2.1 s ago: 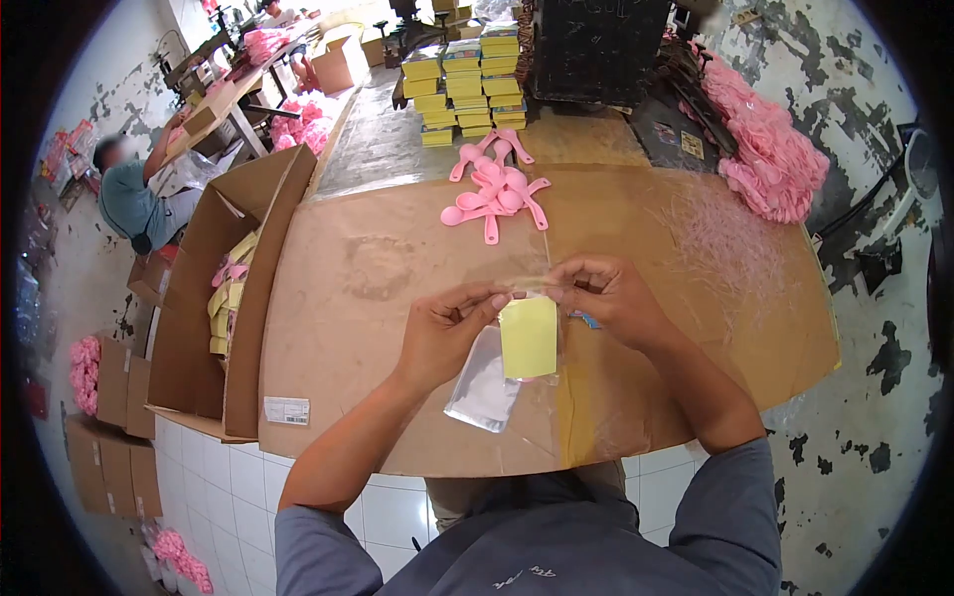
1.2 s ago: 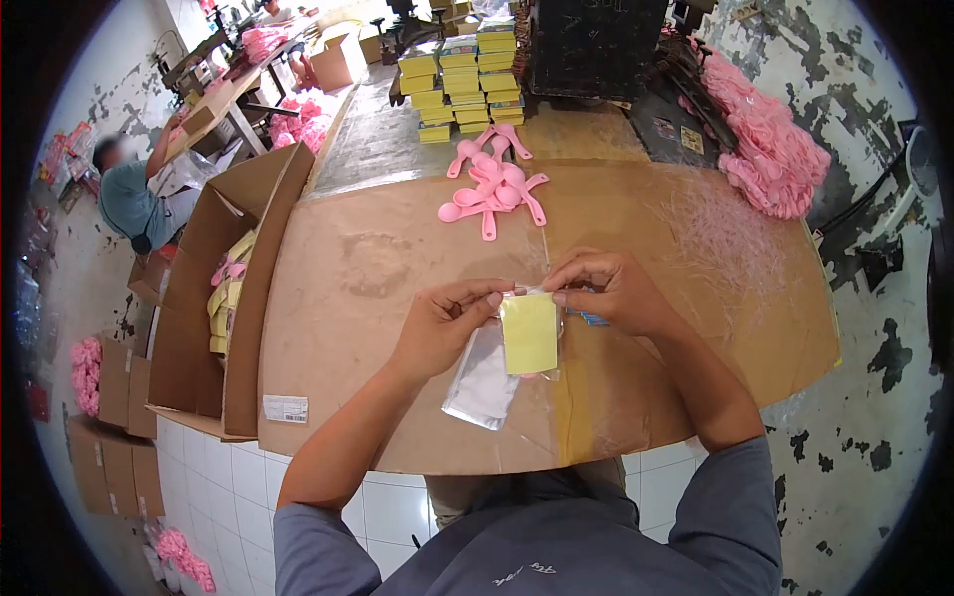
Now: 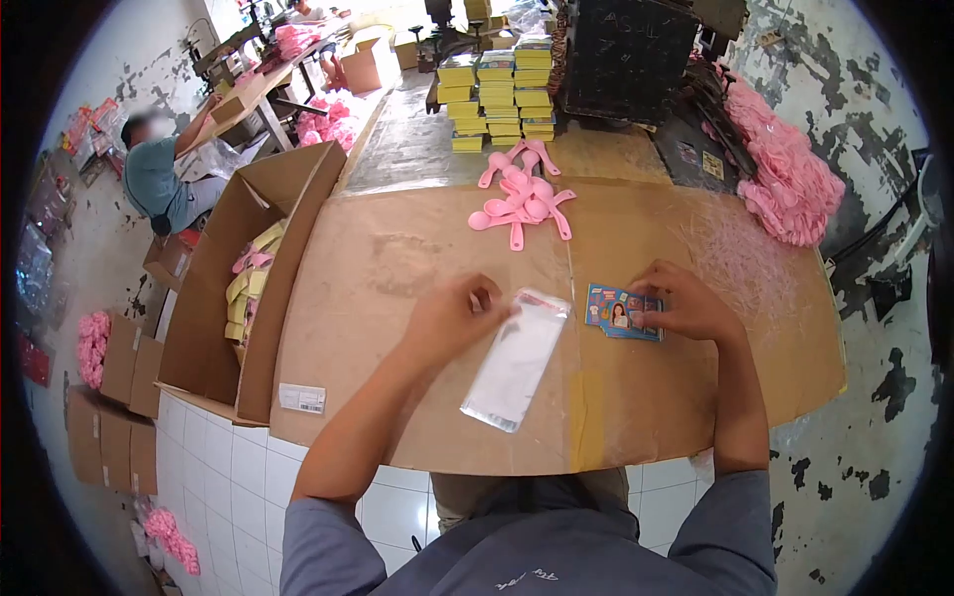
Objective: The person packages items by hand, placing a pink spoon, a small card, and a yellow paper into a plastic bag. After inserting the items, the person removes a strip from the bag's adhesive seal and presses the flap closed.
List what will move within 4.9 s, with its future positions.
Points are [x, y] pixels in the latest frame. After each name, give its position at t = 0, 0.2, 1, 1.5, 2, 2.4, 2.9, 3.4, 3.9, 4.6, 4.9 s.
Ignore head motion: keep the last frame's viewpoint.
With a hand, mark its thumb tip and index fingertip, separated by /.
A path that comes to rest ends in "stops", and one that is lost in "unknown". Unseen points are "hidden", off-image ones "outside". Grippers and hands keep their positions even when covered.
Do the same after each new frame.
clear plastic bag: [516, 359] [516, 359] [514, 354] [516, 345] [526, 338] [525, 332] [517, 311] [522, 344] [517, 351] [543, 341] [534, 354]
blue picture card with yellow back: [620, 308] [618, 307] [558, 359] [584, 275] [560, 322] [525, 338] [511, 318] [518, 351] [512, 369] [543, 363] [533, 372]
pink plastic spoon: [555, 210] [555, 210] [555, 210] [555, 210] [555, 210] [555, 210] [574, 235] [567, 303] [516, 355] hidden hidden
left hand: [510, 312]/[491, 300] [521, 330]/[499, 316] [512, 296]/[500, 262] [525, 310]/[509, 250] [533, 334]/[529, 267] [530, 323]/[527, 274] [517, 301]/[514, 271] [535, 325]/[537, 312] [529, 339]/[547, 323] [531, 325]/[539, 288] [534, 331]/[535, 280]
right hand: [641, 320]/[635, 290] [640, 316]/[637, 292] [578, 350]/[568, 343] [607, 273]/[597, 255] [569, 304]/[559, 284] [551, 282]/[546, 279] [593, 236]/[587, 229] [583, 291]/[568, 278] [556, 328]/[538, 310] [569, 277]/[562, 257] [552, 296]/[552, 280]

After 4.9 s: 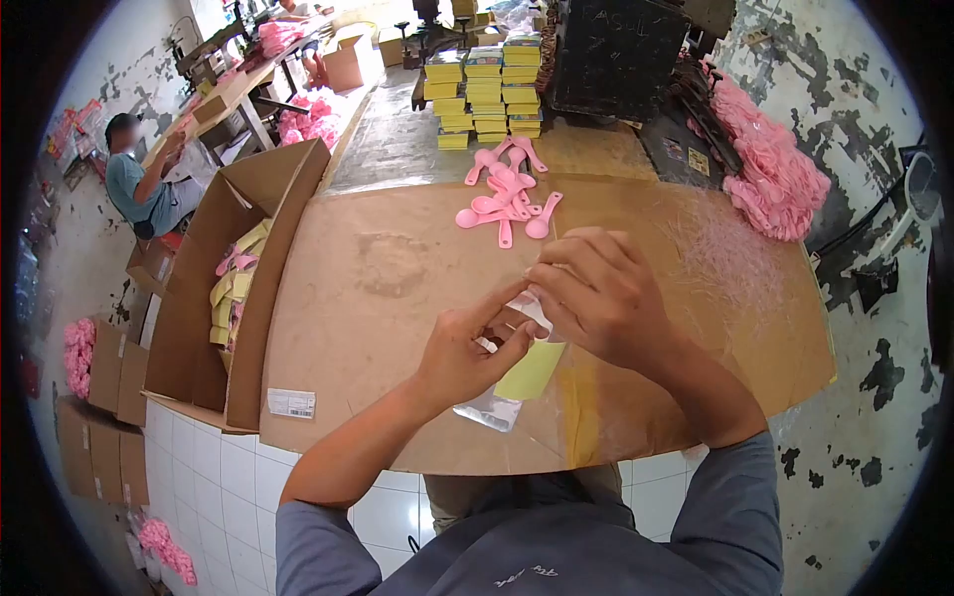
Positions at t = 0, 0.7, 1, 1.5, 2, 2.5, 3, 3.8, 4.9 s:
clear plastic bag: [531, 353] [536, 365] [535, 368] [535, 327] [541, 335] [544, 338] [544, 342] [539, 316] hidden
blue picture card with yellow back: [531, 371] [533, 385] [531, 387] [535, 340] [541, 341] [544, 341] [544, 343] [540, 317] hidden
blue picture card with yellow back: [622, 308] [622, 308] [622, 308] [622, 308] hidden hidden hidden hidden [625, 282]
left hand: [529, 329]/[529, 278] [533, 345]/[542, 289] [531, 349]/[541, 294] [514, 298]/[517, 274] [520, 300]/[528, 283] [520, 307]/[529, 295] [513, 304]/[527, 297] [520, 289]/[527, 265] [501, 321]/[490, 314]
right hand: [548, 294]/[548, 278] [567, 305]/[569, 292] [560, 295]/[565, 287] [734, 232]/[733, 218] [555, 313]/[543, 290] [567, 304]/[555, 296] [571, 309]/[558, 301] [565, 321]/[549, 283] [629, 283]/[624, 274]

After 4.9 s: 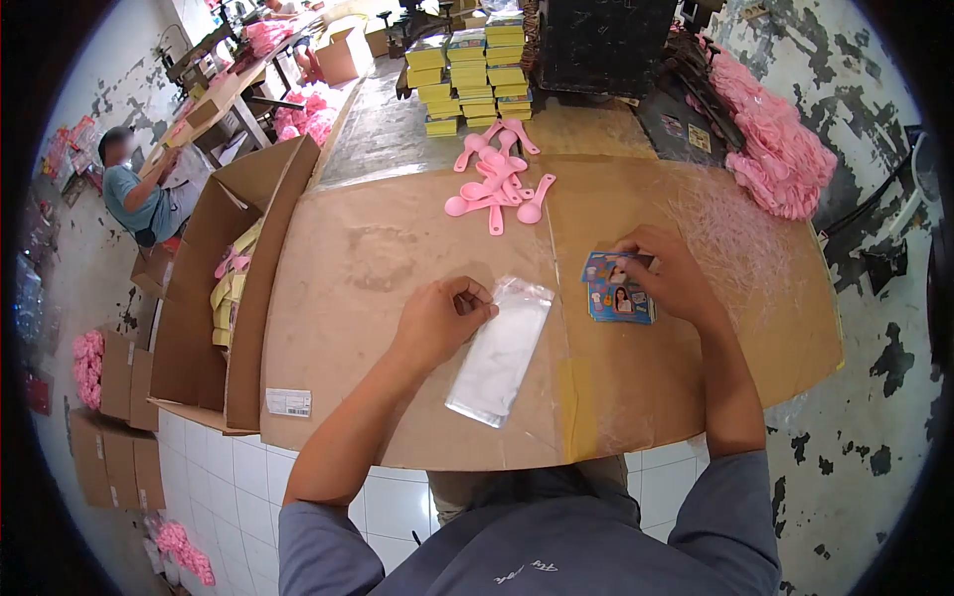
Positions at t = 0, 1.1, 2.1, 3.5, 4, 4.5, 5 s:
clear plastic bag: [499, 352] [509, 338] [482, 322] [495, 321] [495, 355] [510, 344] [506, 317]
blue picture card with yellow back: [616, 270] [545, 326] [488, 321] hidden [514, 366] [519, 361] [514, 332]
pink plastic spoon: [535, 201] [535, 201] [540, 208] [509, 321] hidden hidden hidden
left hand: [492, 312]/[481, 305] [520, 329]/[523, 279] [503, 299]/[497, 256] [506, 319]/[515, 265] [512, 320]/[515, 273] [512, 319]/[515, 276] [499, 291]/[501, 259]
right hand: [626, 268]/[621, 258] [556, 318]/[546, 301] [563, 201]/[554, 193] [547, 297]/[543, 284] [541, 276]/[537, 261] [563, 245]/[574, 239] [743, 202]/[738, 177]

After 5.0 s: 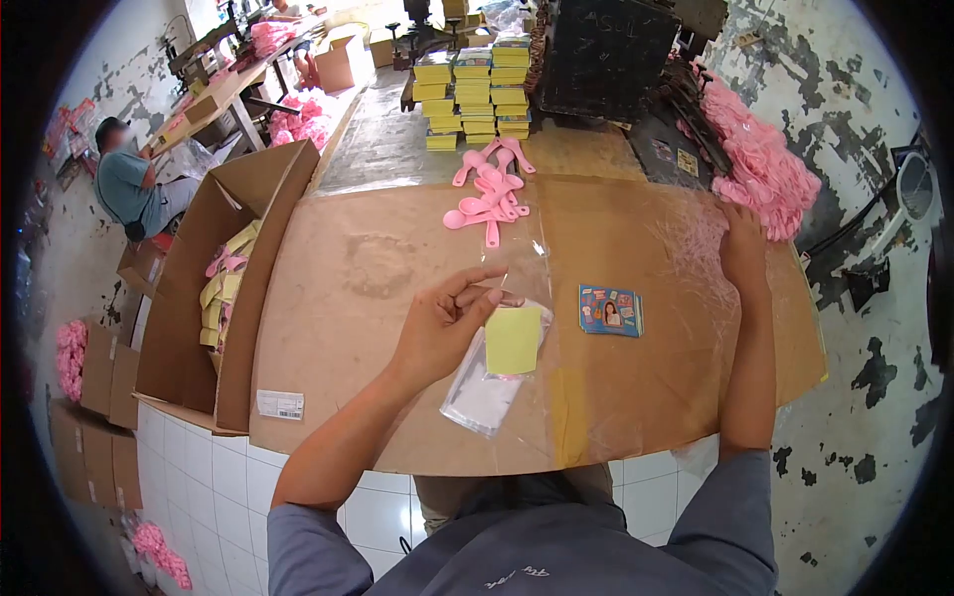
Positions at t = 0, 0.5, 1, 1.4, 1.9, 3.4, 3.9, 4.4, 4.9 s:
clear plastic bag: [514, 320] [519, 319] [530, 331] [531, 332] [522, 304] hidden hidden hidden hidden
blue picture card with yellow back: [513, 340] [519, 337] [530, 333] [531, 334] [522, 305] hidden hidden hidden hidden
clear plastic bag: [480, 390] [480, 390] [480, 390] [480, 390] [480, 390] [500, 347] [511, 344] [507, 344] [513, 353]
blue picture card with yellow back: [610, 310] hidden hidden hidden hidden [546, 349] [570, 293] [552, 330] [520, 352]
left hand: [499, 300]/[501, 270] [500, 297]/[506, 276] [501, 299]/[510, 286] [501, 301]/[510, 289] [501, 312]/[507, 292] [483, 294]/[478, 279] [514, 329]/[503, 278] [517, 340]/[510, 278] [518, 337]/[515, 279]
right hand: [728, 223]/[724, 201] [538, 310]/[527, 285] [560, 296]/[547, 291] [558, 301]/[546, 292] [553, 309]/[538, 277] [553, 345]/[544, 331] [575, 293]/[570, 274] [561, 323]/[548, 306] [548, 334]/[541, 316]

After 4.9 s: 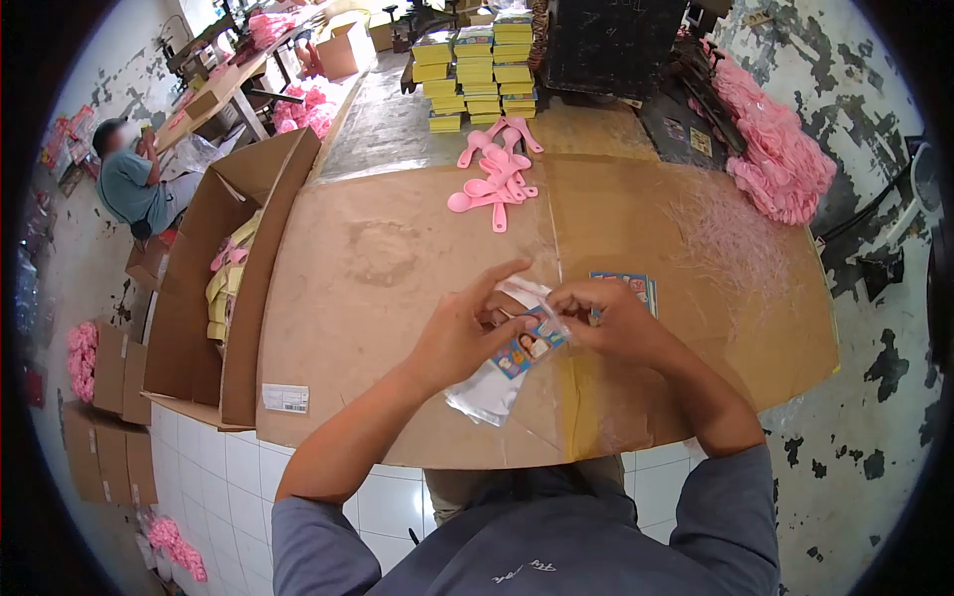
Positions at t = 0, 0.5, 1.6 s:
clear plastic bag: [517, 349] [501, 319] [504, 333]
blue picture card with yellow back: [528, 343] [496, 327] [500, 337]
bunch of pink plastic spoons: [493, 188] [486, 188] [514, 236]
left hand: [526, 326]/[523, 265] [511, 311]/[506, 257] [512, 312]/[514, 270]
right hand: [558, 323]/[551, 304] [504, 178]/[502, 166] [550, 238]/[541, 216]

